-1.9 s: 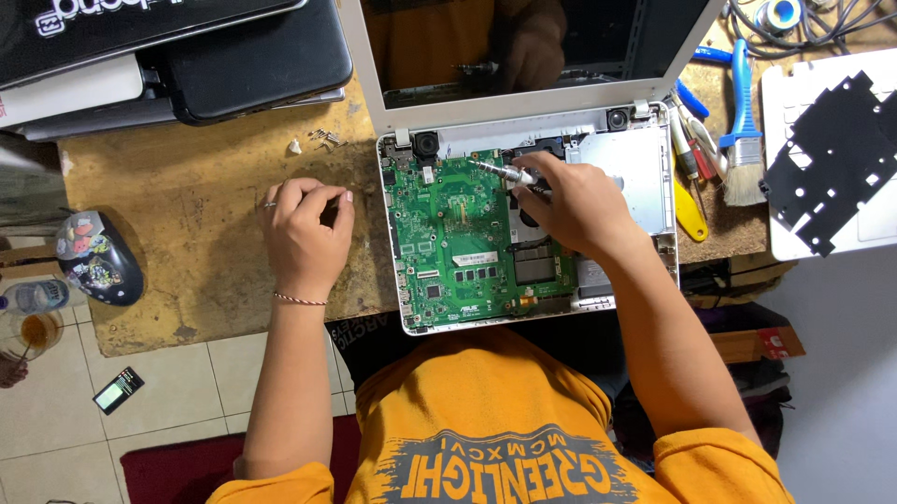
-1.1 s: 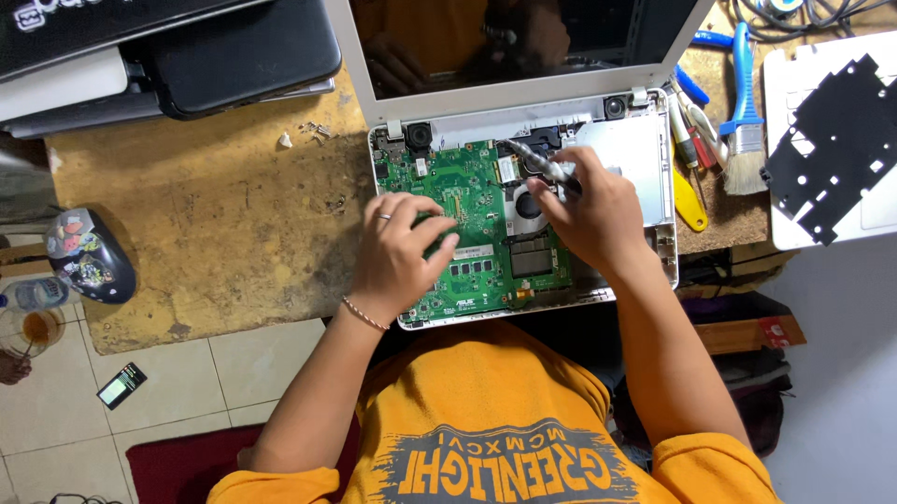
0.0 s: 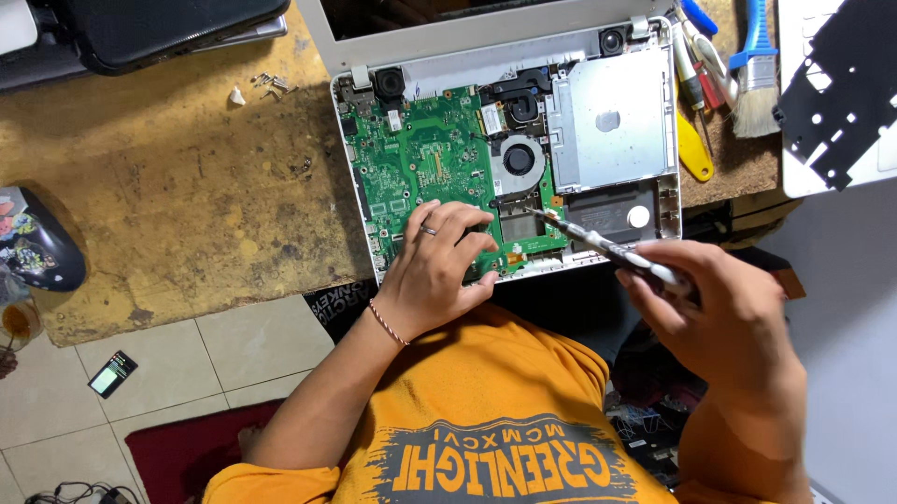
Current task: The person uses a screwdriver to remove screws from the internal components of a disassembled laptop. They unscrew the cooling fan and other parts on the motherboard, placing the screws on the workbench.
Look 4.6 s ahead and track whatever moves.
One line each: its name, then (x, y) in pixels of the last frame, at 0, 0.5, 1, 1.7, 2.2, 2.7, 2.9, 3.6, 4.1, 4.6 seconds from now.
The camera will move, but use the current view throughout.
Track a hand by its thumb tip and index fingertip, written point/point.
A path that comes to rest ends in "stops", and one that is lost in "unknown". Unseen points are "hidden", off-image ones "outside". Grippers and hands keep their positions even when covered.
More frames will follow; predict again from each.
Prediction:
silver and black precision screwdriver: (617, 252) (560, 286) (555, 288) (533, 282) (530, 281) (528, 281) (528, 283) (537, 280) (542, 272) (545, 280)
right hand: (624, 279)/(633, 253) (572, 297)/(597, 302) (568, 296)/(592, 312) (544, 316)/(559, 304) (540, 305)/(527, 264) (546, 300)/(526, 266) (551, 306)/(526, 267) (554, 303)/(549, 275) (556, 297)/(574, 288) (560, 297)/(581, 289)

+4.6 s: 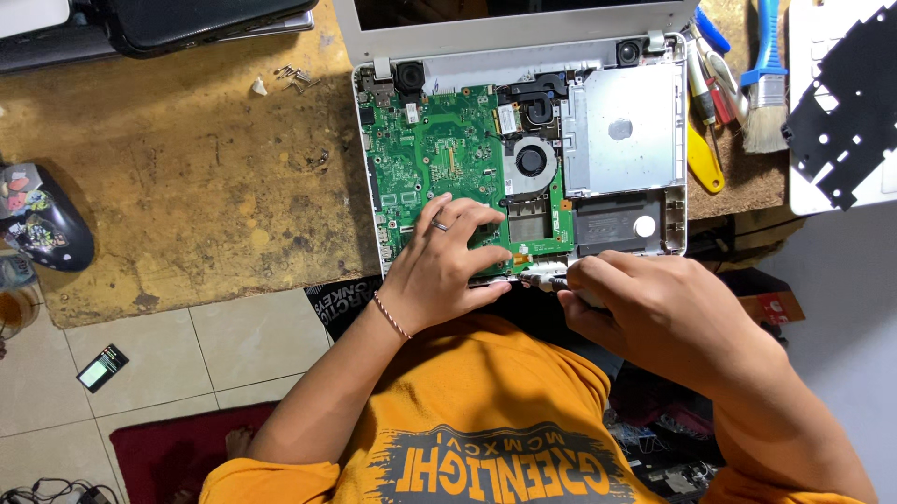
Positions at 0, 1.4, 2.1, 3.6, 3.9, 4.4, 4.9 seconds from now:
silver and black precision screwdriver: (555, 281) (552, 282) (527, 280) (479, 124) (449, 74) (446, 71) (439, 70)
left hand: (506, 285)/(502, 260) (508, 284)/(494, 275) (504, 279)/(495, 270) (324, 155)/(317, 150) (323, 156)/(323, 155) (333, 162)/(324, 156) (352, 152)/(351, 150)
right hand: (569, 299)/(591, 292) (562, 296)/(589, 294) (557, 301)/(546, 282) (485, 131)/(498, 115) (451, 77)/(459, 67) (451, 69)/(452, 53) (443, 68)/(445, 55)

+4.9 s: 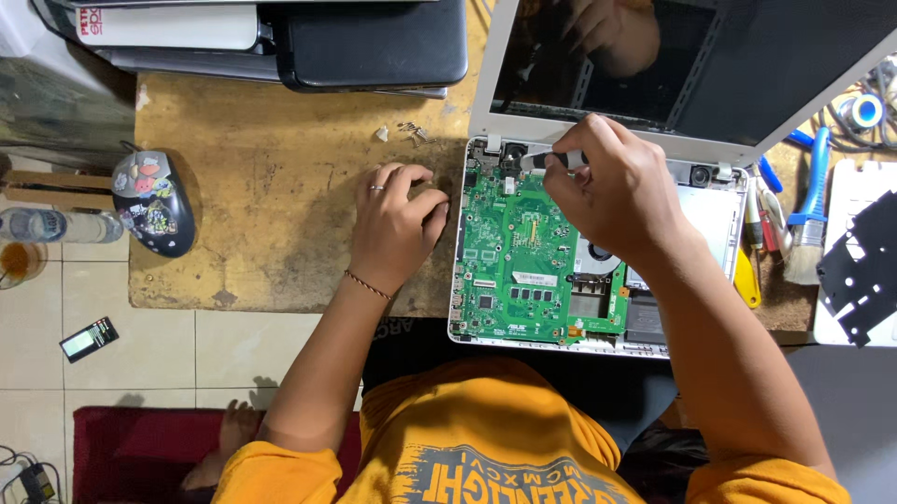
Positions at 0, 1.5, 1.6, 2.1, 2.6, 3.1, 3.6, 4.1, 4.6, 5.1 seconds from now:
silver and black precision screwdriver: (552, 161) (507, 148) (515, 151) (521, 147) (524, 144) (526, 142) (540, 132) (538, 143) (540, 143) (521, 151)
left hand: (439, 203)/(439, 201) (476, 150)/(506, 139) (480, 160)/(504, 144) (461, 158)/(477, 153) (455, 145)/(462, 146) (464, 159)/(475, 146) (483, 177)/(485, 160) (452, 159)/(449, 162) (446, 167)/(444, 179) (431, 190)/(427, 193)
right hand: (555, 160)/(561, 151) (517, 144)/(531, 147) (538, 147)/(525, 145) (534, 157)/(518, 116) (536, 147)/(522, 102) (536, 149)/(516, 99) (544, 135)/(546, 121) (546, 141)/(547, 131) (547, 146)/(548, 133) (521, 155)/(521, 141)

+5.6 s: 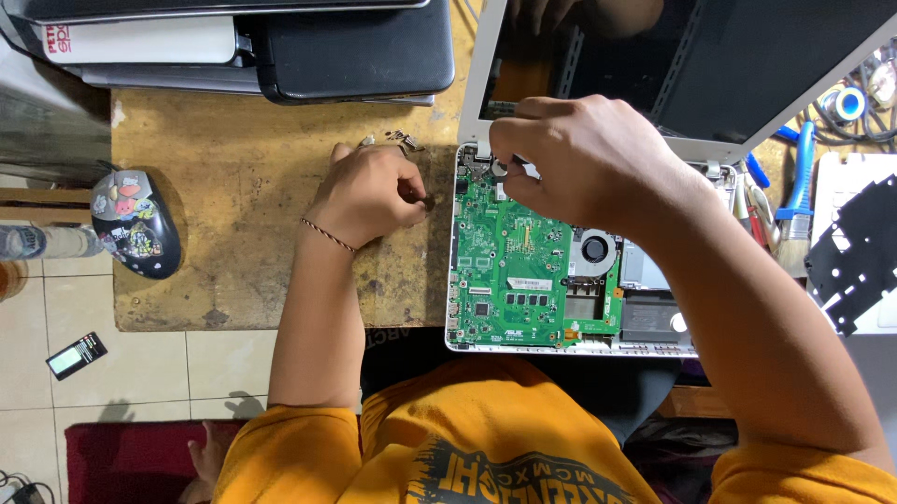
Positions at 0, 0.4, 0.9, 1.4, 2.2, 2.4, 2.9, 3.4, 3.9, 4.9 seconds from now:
silver and black precision screwdriver: (505, 167) (508, 167) (503, 169) (495, 171) (506, 167) (504, 170) (510, 174) (527, 168) (671, 181) (748, 270)
left hand: (421, 207)/(419, 210) (454, 182)/(467, 160) (463, 193)/(477, 182) (459, 172)/(467, 171) (459, 185)/(475, 173) (463, 178)/(473, 173) (464, 183)/(476, 178) (478, 183)/(480, 173) (441, 150)/(440, 149) (410, 221)/(413, 210)
right hand: (516, 162)/(524, 163) (509, 155)/(552, 166) (507, 165)/(524, 161) (517, 168)/(497, 163) (506, 167)/(507, 124) (501, 181)/(490, 127) (509, 179)/(501, 125) (528, 172)/(537, 152) (695, 195)/(717, 193) (741, 282)/(725, 277)

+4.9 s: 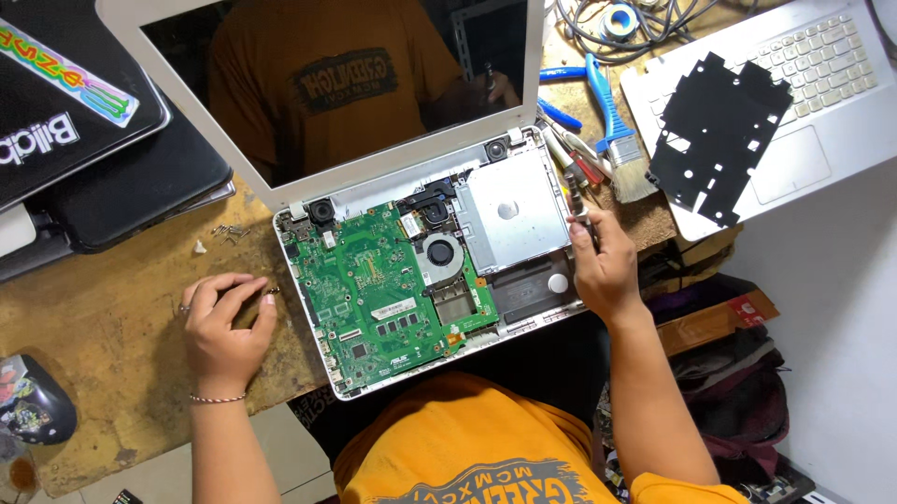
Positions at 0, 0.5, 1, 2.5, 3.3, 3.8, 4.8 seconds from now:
silver and black precision screwdriver: (579, 210) (569, 206) (593, 159) (580, 167) (586, 185) (586, 185) (577, 174)
blue-handled paintbrush: (617, 133) (617, 133) (617, 133) (642, 126) (646, 116) (616, 113) (616, 113)
silver tube-shaped tool with black cap: (558, 151) (558, 151) (558, 151) (558, 151) (558, 151) (595, 151) (582, 142)
left hand: (269, 294)/(265, 283) (288, 282)/(287, 281) (286, 284)/(287, 282) (281, 284)/(279, 283) (274, 282)/(276, 281) (280, 283)/(279, 282) (285, 282)/(281, 276)
right hand: (581, 222)/(572, 222) (569, 220)/(564, 218) (588, 185)/(575, 189) (574, 187)/(587, 170) (662, 157)/(672, 152) (627, 192)/(631, 174) (571, 186)/(581, 176)

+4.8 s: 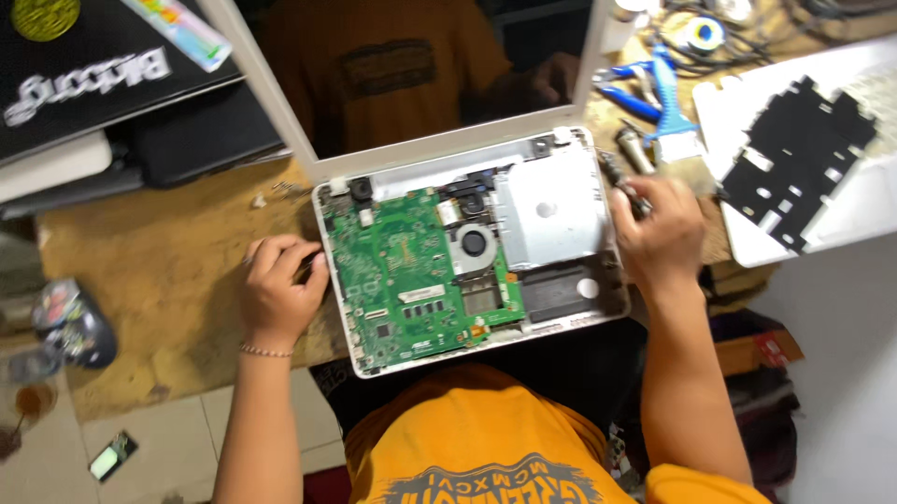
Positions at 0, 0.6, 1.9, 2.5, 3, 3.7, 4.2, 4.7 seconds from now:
silver and black precision screwdriver: (624, 185) (632, 194) (632, 194) (632, 194) (626, 177) (567, 213) (490, 223) (473, 188)
left hand: (320, 255)/(318, 249) (426, 259)/(434, 235) (488, 261)/(490, 227) (489, 260)/(500, 227) (487, 261)/(493, 238) (386, 239)/(377, 234) (373, 269)/(370, 257) (368, 268)/(368, 262)
right hand: (615, 196)/(627, 188) (584, 230)/(609, 228) (594, 224)/(604, 225) (605, 221)/(614, 220) (623, 195)/(636, 183) (581, 237)/(582, 225) (478, 241)/(490, 232) (461, 215)/(472, 187)

